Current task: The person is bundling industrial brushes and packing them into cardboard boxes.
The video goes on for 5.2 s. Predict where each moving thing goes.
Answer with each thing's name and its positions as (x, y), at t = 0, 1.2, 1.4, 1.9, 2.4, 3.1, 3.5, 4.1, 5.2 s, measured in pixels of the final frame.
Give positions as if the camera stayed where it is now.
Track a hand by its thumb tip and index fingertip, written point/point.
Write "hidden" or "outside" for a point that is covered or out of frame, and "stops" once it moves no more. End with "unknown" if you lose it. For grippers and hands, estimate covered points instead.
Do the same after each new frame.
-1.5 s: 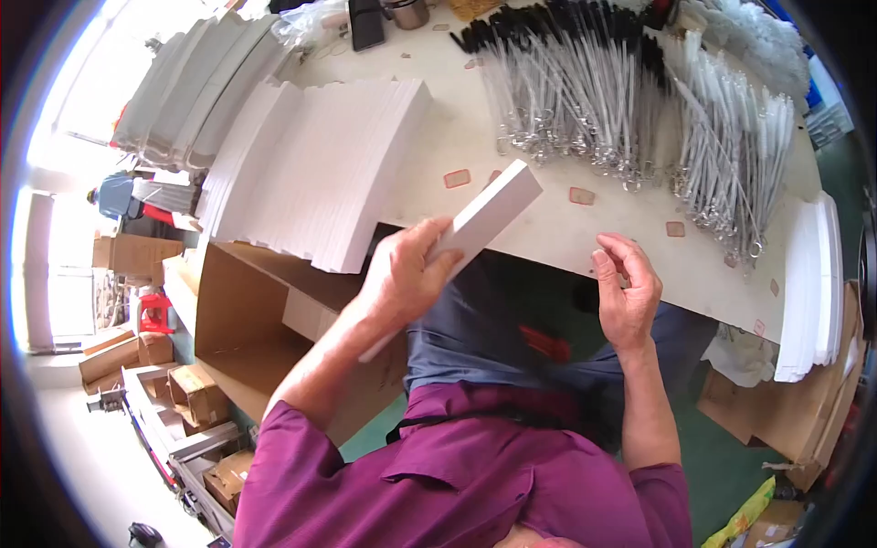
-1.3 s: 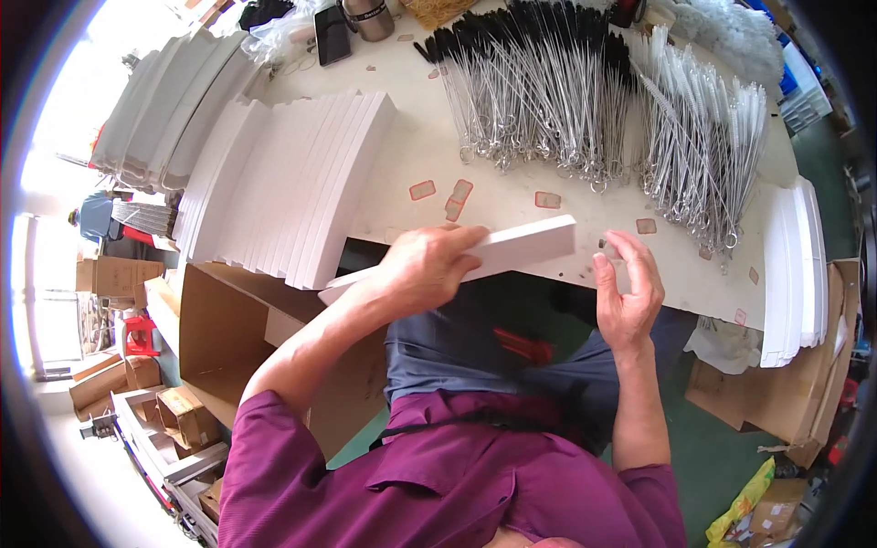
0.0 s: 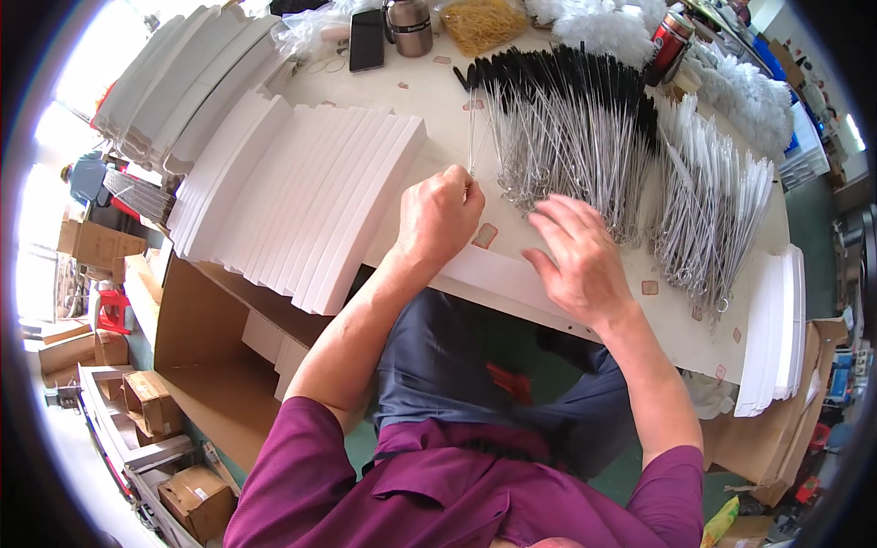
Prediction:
bunch of black-bristled wire brushes: (473, 130) (412, 103) (400, 79) (661, 351) (634, 376) (626, 353) (637, 367) (656, 360) (659, 353)
left hand: (474, 190)/(464, 188) (300, 85)/(328, 79) (189, 60)/(237, 34) (639, 157)/(645, 194) (650, 292)/(642, 294) (657, 312)/(651, 314) (685, 323)/(677, 320) (667, 341)/(670, 330) (658, 340)/(655, 333)
right hand: (533, 252)/(538, 218) (499, 182)/(505, 154) (526, 177)/(529, 157) (731, 308)/(704, 265) (637, 357)/(611, 344) (643, 337)/(646, 320) (671, 330)/(671, 318) (717, 330)/(714, 322) (725, 324)/(719, 318)

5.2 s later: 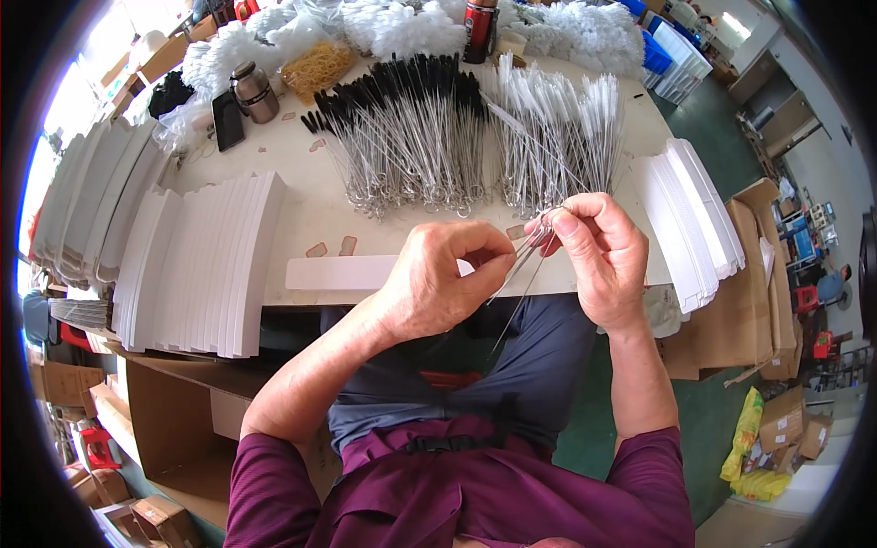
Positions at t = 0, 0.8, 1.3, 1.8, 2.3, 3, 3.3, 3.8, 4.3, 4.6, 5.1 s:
bunch of black-bristled wire brushes: (510, 274) (499, 289) (492, 283) (510, 290) (511, 284) (535, 302) (543, 317) (601, 286) (634, 234) (620, 213) (586, 231)
bunch of white-bristled wire brushes: hidden hidden hidden hidden (542, 158) (542, 158) (542, 158) (542, 158) (542, 158) (553, 168) (556, 182)
left hand: (507, 264)/(503, 260) (509, 247)/(505, 248) (492, 248)/(496, 243) (517, 253)/(521, 254) (446, 206)/(451, 214) (487, 260)/(483, 264) (500, 324)/(507, 310) (533, 311)/(533, 325) (548, 337)/(544, 330) (562, 298)/(559, 289) (584, 246)/(577, 255)
right hand: (561, 217)/(555, 216) (513, 271)/(515, 251) (528, 278)/(517, 273) (496, 306)/(484, 269) (518, 294)/(497, 304) (543, 309)/(531, 320) (549, 323)/(543, 322) (591, 283)/(564, 283) (615, 228)/(609, 236) (598, 219)/(601, 225) (587, 251)/(597, 243)

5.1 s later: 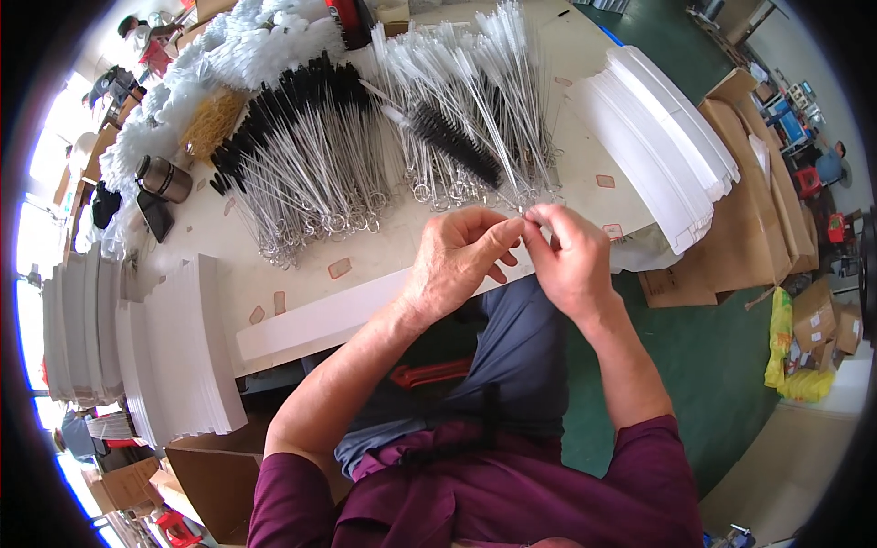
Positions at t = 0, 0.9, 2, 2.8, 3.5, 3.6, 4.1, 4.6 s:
bunch of black-bristled wire brushes: (514, 203) (472, 241) (502, 231) (526, 184) (481, 133) (447, 148) (419, 259) (439, 283)
bunch of white-bristled wire brushes: (449, 162) (414, 200) (450, 202) (421, 141) (326, 178) (347, 189) (405, 282) (417, 297)
left hand: (512, 225)/(514, 233) (450, 263)/(455, 265) (469, 256)/(452, 225) (400, 192)/(402, 186) (122, 99)/(179, 77) (130, 108)/(192, 97) (301, 187)/(311, 194) (323, 218)/(323, 226)
right hand: (523, 226)/(532, 214) (468, 262)/(474, 269) (485, 249)/(484, 261) (511, 176)/(490, 194) (466, 134)/(444, 151) (435, 153)/(408, 179) (424, 273)/(402, 301) (449, 313)/(432, 331)

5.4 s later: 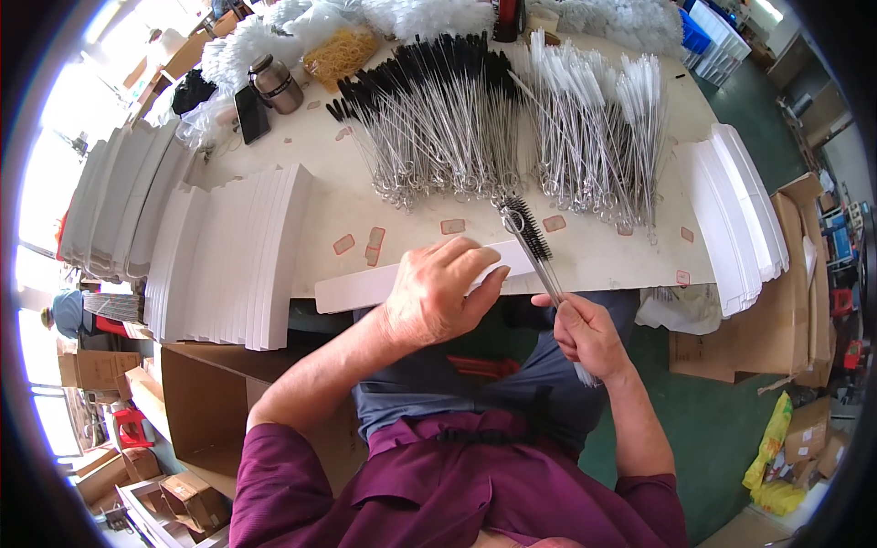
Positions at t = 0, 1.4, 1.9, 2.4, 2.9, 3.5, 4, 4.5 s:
long white cardboard box: (425, 277) (432, 279) (329, 181) (343, 209) (350, 211) (391, 253) (398, 342) (411, 345)
bunch of black-bristled wire brushes: (551, 285) (564, 288) (572, 284) (493, 336) (498, 335) (518, 312) (507, 327) (488, 316)
bunch of white-bristled wire brushes: (547, 288) (561, 290) (568, 286) (491, 341) (496, 338) (519, 315) (516, 327) (502, 317)
left hand: (500, 272)/(500, 247) (423, 305)/(404, 247) (363, 238)/(369, 232) (334, 193)/(360, 186) (357, 208)/(386, 200) (452, 312)/(455, 306) (450, 349)/(456, 313) (446, 343)/(442, 310)
right hand: (562, 303)/(535, 300) (572, 308)/(564, 292) (582, 313)/(568, 293) (509, 354)/(497, 337) (514, 344)/(500, 336) (482, 327)/(489, 279) (483, 354)/(487, 311) (539, 282)/(536, 286)

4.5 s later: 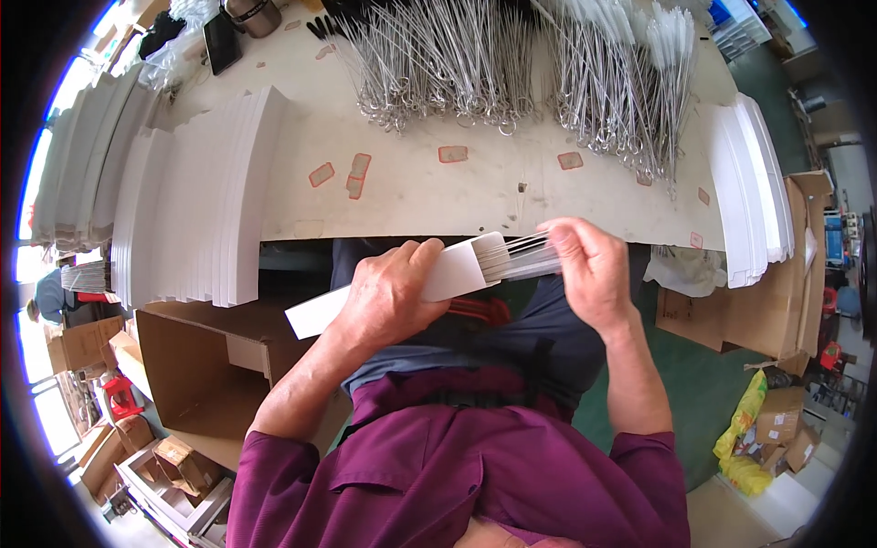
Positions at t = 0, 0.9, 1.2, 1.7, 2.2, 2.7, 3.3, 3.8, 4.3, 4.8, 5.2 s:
long white cardboard box: (397, 288) (396, 304) (396, 304) (402, 313) (406, 306) (411, 315) (405, 317) (406, 316) (409, 312) (394, 313) (174, 267)
left hand: (440, 289)/(437, 250) (460, 302)/(451, 251) (465, 305)/(446, 233) (474, 313)/(462, 239) (489, 304)/(476, 232) (487, 308)/(481, 259) (486, 307)/(464, 259) (485, 304)/(466, 257) (482, 297)/(465, 252) (461, 302)/(445, 258) (240, 256)/(222, 229)
right hand: (553, 226)/(546, 230) (491, 247)/(488, 208) (498, 272)/(507, 230) (505, 283)/(489, 261) (512, 273)/(499, 241) (493, 279)/(491, 258) (475, 274)/(479, 273) (487, 261)/(489, 270) (468, 283)/(476, 249) (489, 261)/(487, 232) (499, 193)/(495, 182)

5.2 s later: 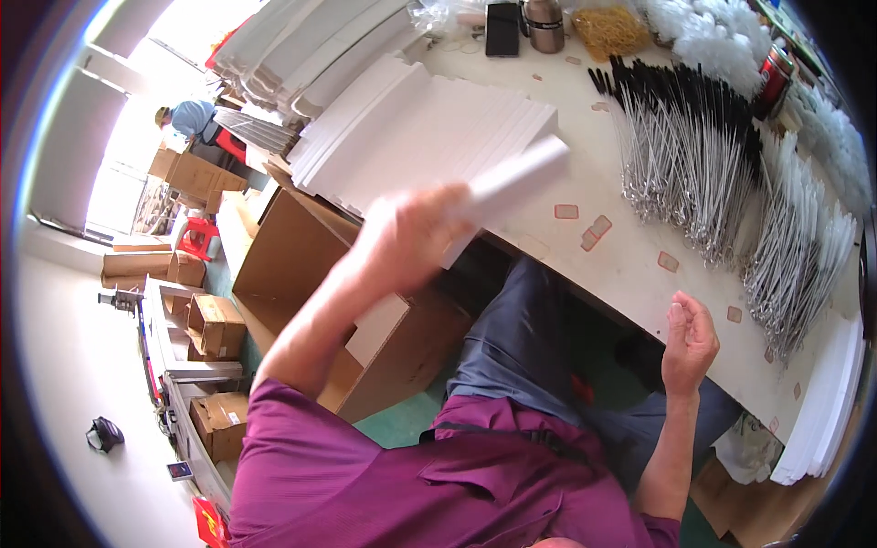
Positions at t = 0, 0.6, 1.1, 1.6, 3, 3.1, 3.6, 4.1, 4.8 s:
long white cardboard box: (459, 208) (363, 126) (378, 123) stops
flattened white cardboard box: hidden hidden hidden (817, 394) (637, 308) (636, 300) (623, 294) (623, 294) (629, 301)
left hand: (464, 228)/(459, 195) (387, 123)/(380, 105) (584, 238)/(589, 216) (578, 236)/(585, 223) (654, 354)/(694, 314) (653, 344)/(692, 306) (649, 337)/(683, 303) (646, 338)/(683, 307) (656, 346)/(678, 317)
right hand: (677, 309)/(677, 298) (671, 309)/(671, 305) (783, 411)/(799, 408) (780, 448)/(799, 445) (687, 379)/(712, 344) (698, 372)/(728, 345) (679, 365)/(708, 346) (703, 362)/(694, 353) (676, 367)/(715, 329)

